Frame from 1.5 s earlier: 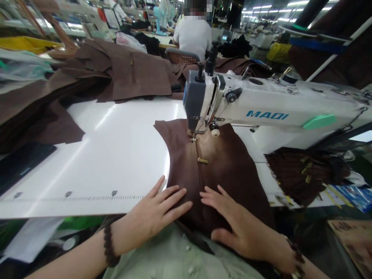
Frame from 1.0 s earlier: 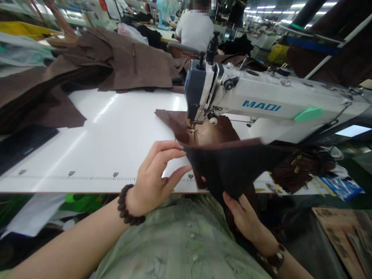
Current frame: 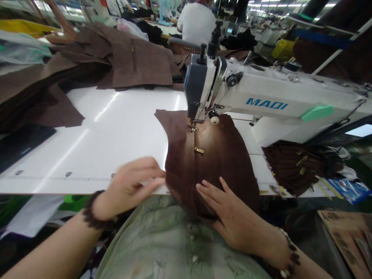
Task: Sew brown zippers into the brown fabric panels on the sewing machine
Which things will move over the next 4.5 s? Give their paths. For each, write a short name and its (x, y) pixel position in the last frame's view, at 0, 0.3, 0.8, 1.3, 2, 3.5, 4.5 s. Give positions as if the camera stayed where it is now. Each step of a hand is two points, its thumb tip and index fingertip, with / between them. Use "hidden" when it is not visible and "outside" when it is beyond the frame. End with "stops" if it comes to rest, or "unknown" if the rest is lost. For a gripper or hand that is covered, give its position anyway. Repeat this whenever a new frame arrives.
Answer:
brown fabric panel with zipper: (208, 172) (200, 186) (200, 188) (201, 180) (200, 169) (198, 161) (195, 135)
left hand: (168, 174)/(171, 177) (188, 193)/(192, 172) (189, 201)/(195, 177) (193, 195)/(196, 177) (192, 176)/(194, 161) (191, 170)/(195, 158) (190, 143)/(194, 138)
right hand: (207, 218)/(194, 191) (200, 241)/(193, 197) (200, 162)/(194, 152) (201, 161)/(196, 150) (198, 145)/(195, 135) (201, 156)/(196, 142) (199, 135)/(198, 135)

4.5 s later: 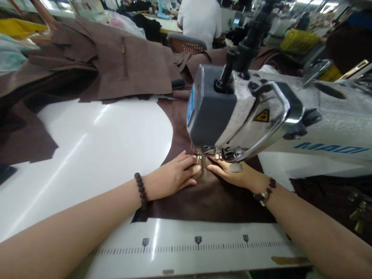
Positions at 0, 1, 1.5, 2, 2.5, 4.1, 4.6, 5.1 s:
brown fabric panel with zipper: (203, 167) (204, 163) (204, 160) (204, 158) (214, 181) (236, 199) stops
left hand: (197, 182)/(202, 171) (200, 182)/(204, 165) (201, 176)/(202, 163) (201, 174)/(202, 163) (184, 162)/(190, 157) (204, 192)/(202, 166) (205, 192)/(205, 166) (206, 192)/(206, 166)
right hand: (209, 166)/(206, 163) (206, 162)/(202, 163) (208, 159)/(202, 162) (211, 160)/(205, 164) (216, 178)/(222, 168) (212, 173)/(202, 161) stops

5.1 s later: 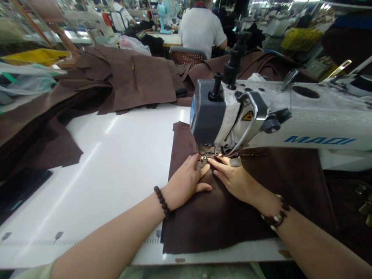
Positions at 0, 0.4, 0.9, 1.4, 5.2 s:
left hand: (212, 189)/(211, 165) (211, 186)/(210, 163) (211, 183)/(208, 161) (209, 181)/(209, 163) unknown

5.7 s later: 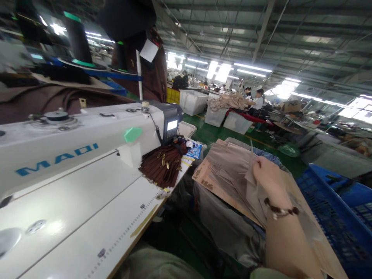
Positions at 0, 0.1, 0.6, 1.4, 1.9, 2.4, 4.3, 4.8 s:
beige pocket lining piece: (244, 174) (239, 166) (111, 235) (65, 248) (81, 237) (73, 263) hidden hidden
right hand: (256, 165)/(254, 168) (249, 154)/(248, 157) (156, 189)/(156, 190) (83, 272)/(96, 266) (78, 270)/(72, 262) outside (159, 153)/(156, 153) (160, 146)/(161, 150)

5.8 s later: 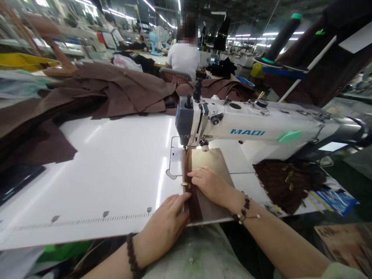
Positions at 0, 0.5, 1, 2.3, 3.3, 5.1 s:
beige pocket lining piece: (209, 184) (208, 184) (210, 189) (214, 191) (212, 188) hidden
brown zipper with brass pull: (191, 186) (191, 187) (192, 192) (195, 194) (193, 189) hidden
left hand: (187, 214)/(190, 215) (188, 215)/(190, 216) (190, 222)/(190, 227) (189, 173)/(191, 163) (188, 204)/(194, 195) unknown
right hand: (194, 182)/(189, 184) (188, 179)/(188, 180) (193, 178)/(187, 168) (197, 179)/(187, 167) (193, 174)/(187, 165) unknown

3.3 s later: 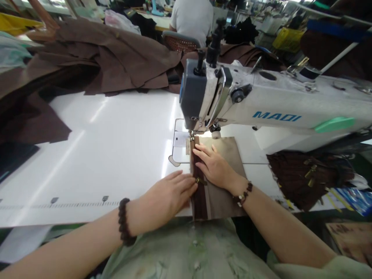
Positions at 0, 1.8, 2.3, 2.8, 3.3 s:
beige pocket lining piece: (220, 178) hidden hidden (219, 150) (222, 179)
brown zipper with brass pull: (198, 178) hidden hidden (196, 160) (197, 179)
brown fabric panel with slot: hidden hidden outside (101, 160) (127, 162)

